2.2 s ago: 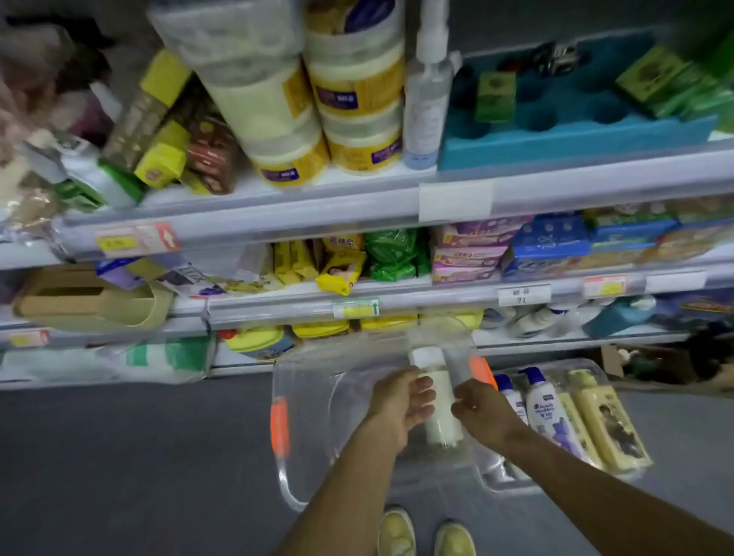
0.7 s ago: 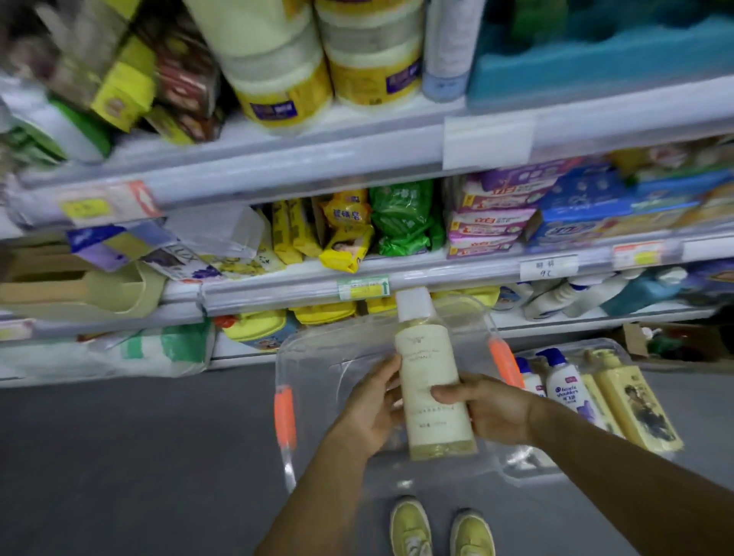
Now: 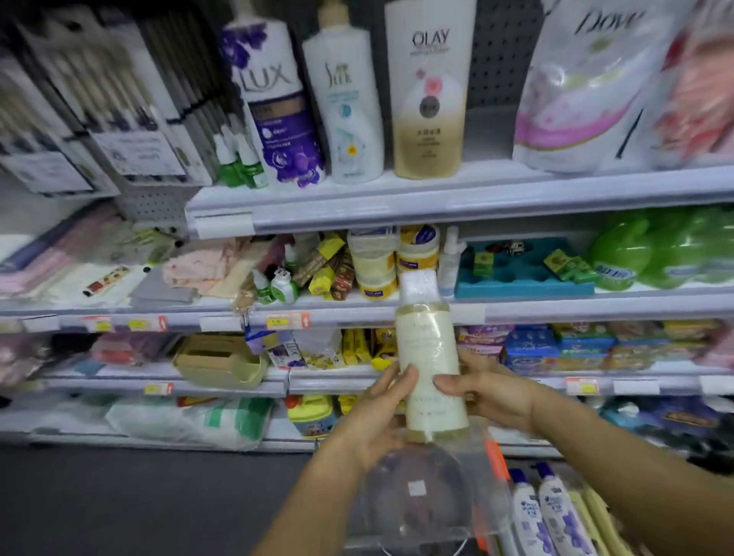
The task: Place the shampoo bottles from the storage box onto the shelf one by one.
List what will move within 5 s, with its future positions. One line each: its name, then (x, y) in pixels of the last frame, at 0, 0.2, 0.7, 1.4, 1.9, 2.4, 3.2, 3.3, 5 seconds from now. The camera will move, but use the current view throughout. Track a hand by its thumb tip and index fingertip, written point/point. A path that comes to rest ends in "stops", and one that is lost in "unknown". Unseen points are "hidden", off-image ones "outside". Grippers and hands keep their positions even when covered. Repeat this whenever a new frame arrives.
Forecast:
pale yellow clear bottle with white cap: (429, 359) (426, 303) (448, 129) outside outside outside outside outside outside
left hand: (421, 368)/(421, 362) (417, 319)/(416, 309) (435, 157)/(423, 153) outside outside outside outside outside unknown
right hand: (433, 389)/(423, 361) (434, 342)/(421, 307) (468, 188)/(447, 140) outside outside outside outside outside outside

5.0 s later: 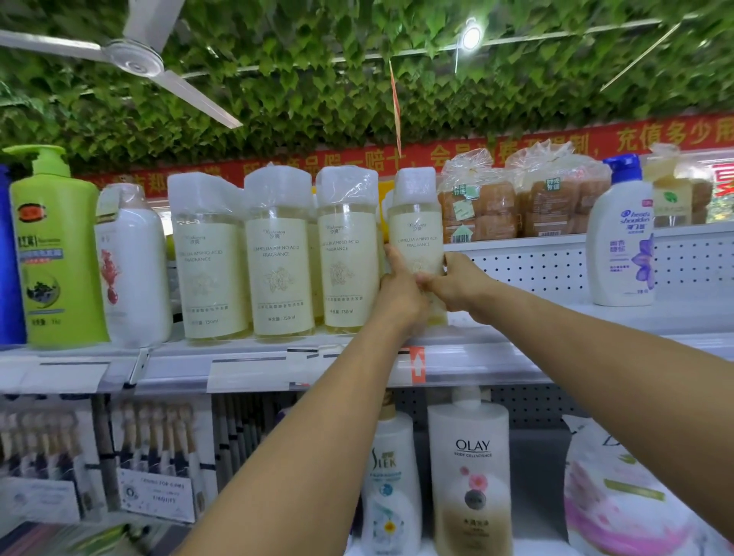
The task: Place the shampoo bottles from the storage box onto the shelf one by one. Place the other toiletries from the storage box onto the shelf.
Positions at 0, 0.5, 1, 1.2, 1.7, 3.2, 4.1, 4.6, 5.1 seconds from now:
right hand: (413, 276)/(418, 266) (454, 273)/(455, 261) (569, 369)/(541, 356) (647, 450)/(613, 439) outside outside outside outside outside

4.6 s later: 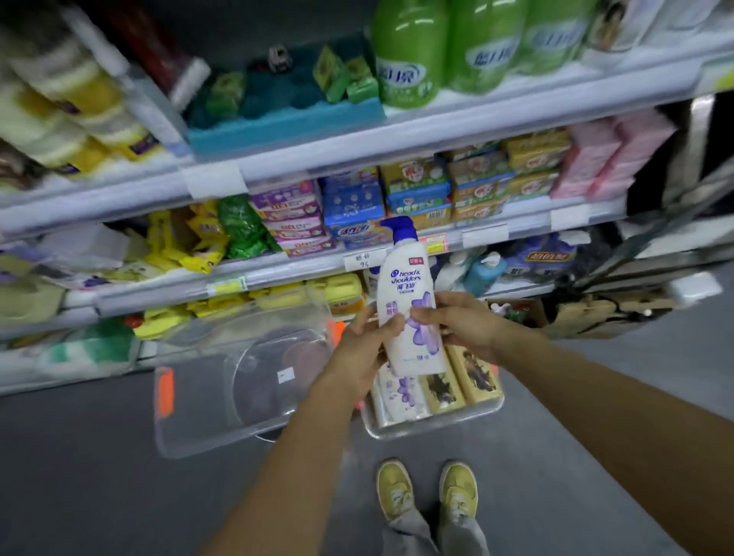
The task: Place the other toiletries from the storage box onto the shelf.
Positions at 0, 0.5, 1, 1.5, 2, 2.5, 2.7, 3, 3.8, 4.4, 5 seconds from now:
white Head & Shoulders bottle with blue pump: (408, 300) (345, 118) hidden hidden hidden hidden hidden hidden hidden hidden hidden
left hand: (406, 320)/(399, 304) (353, 207)/(336, 165) unknown
right hand: (410, 315)/(407, 310) (366, 181)/(363, 166) unknown

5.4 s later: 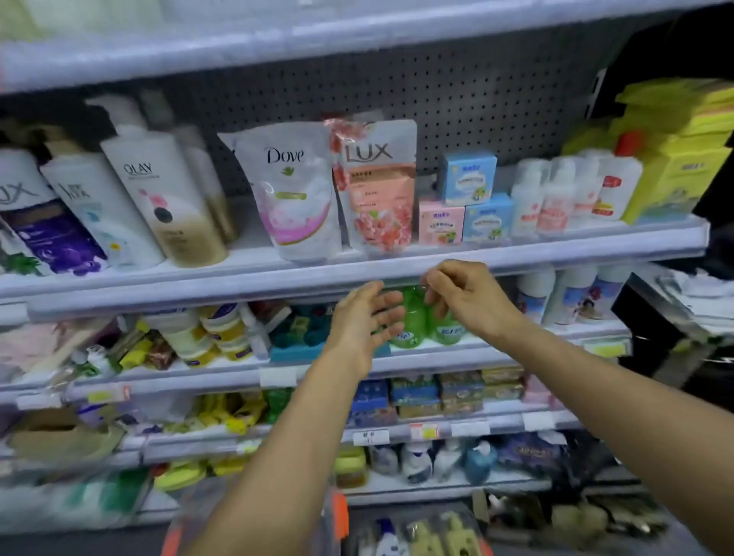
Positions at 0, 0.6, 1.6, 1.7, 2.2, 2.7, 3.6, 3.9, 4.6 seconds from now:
white Head & Shoulders bottle with blue pump: (391, 543) (391, 543) outside outside outside (397, 525) (366, 423) (364, 368) (367, 156)
left hand: (379, 286)/(387, 287) (398, 459)/(404, 462) outside outside outside (393, 532)/(398, 533) (361, 415)/(370, 411) (355, 355)/(367, 350) (356, 199)/(343, 163)
right hand: (431, 275)/(425, 291) (433, 446)/(427, 458) outside outside outside (408, 524)/(405, 526) (382, 414)/(379, 402) (381, 357)/(380, 335) (381, 175)/(381, 163)

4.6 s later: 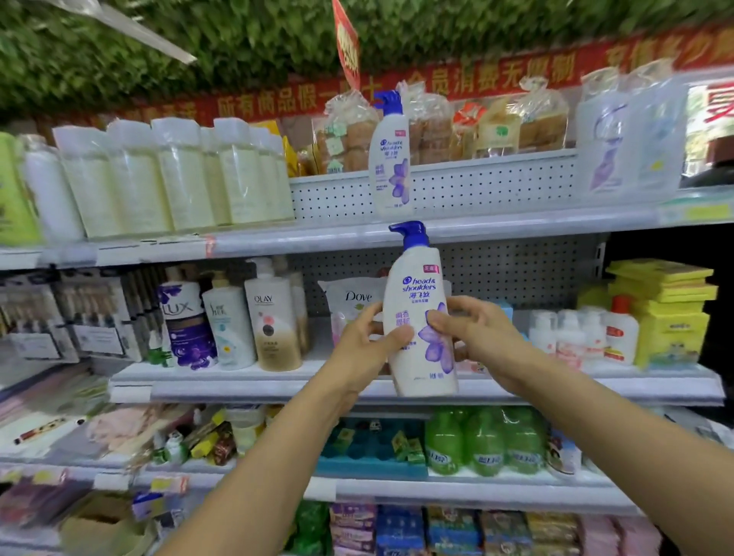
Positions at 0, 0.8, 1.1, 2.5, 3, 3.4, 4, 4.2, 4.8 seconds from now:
white Head & Shoulders bottle with blue pump: (420, 313) (390, 151) (384, 130) (385, 152) stops
left hand: (410, 330)/(403, 307) (383, 167)/(377, 147) (382, 152)/(372, 124) (352, 161)/(342, 152) (378, 269)/(386, 261) (410, 367)/(419, 361) outside outside outside
right hand: (426, 318)/(426, 309) (397, 158)/(400, 152) (393, 143)/(396, 129) (402, 170)/(416, 158) (426, 250)/(413, 245) (451, 362)/(438, 357) outside/(496, 555) outside outside

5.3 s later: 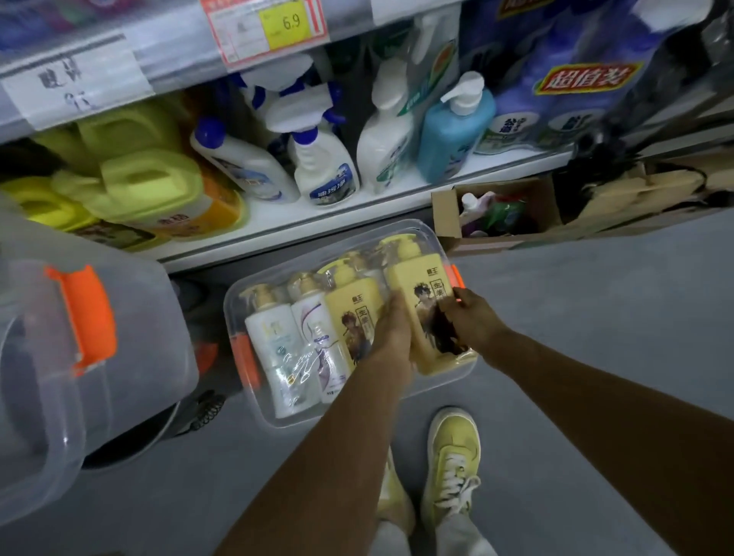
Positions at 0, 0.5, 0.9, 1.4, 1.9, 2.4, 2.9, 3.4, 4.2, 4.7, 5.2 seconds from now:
left hand: (402, 287)/(417, 313) (409, 292)/(401, 291) (395, 254)/(400, 246) unknown
right hand: (444, 298)/(441, 300) (452, 303)/(452, 288) (451, 221)/(457, 216) unknown

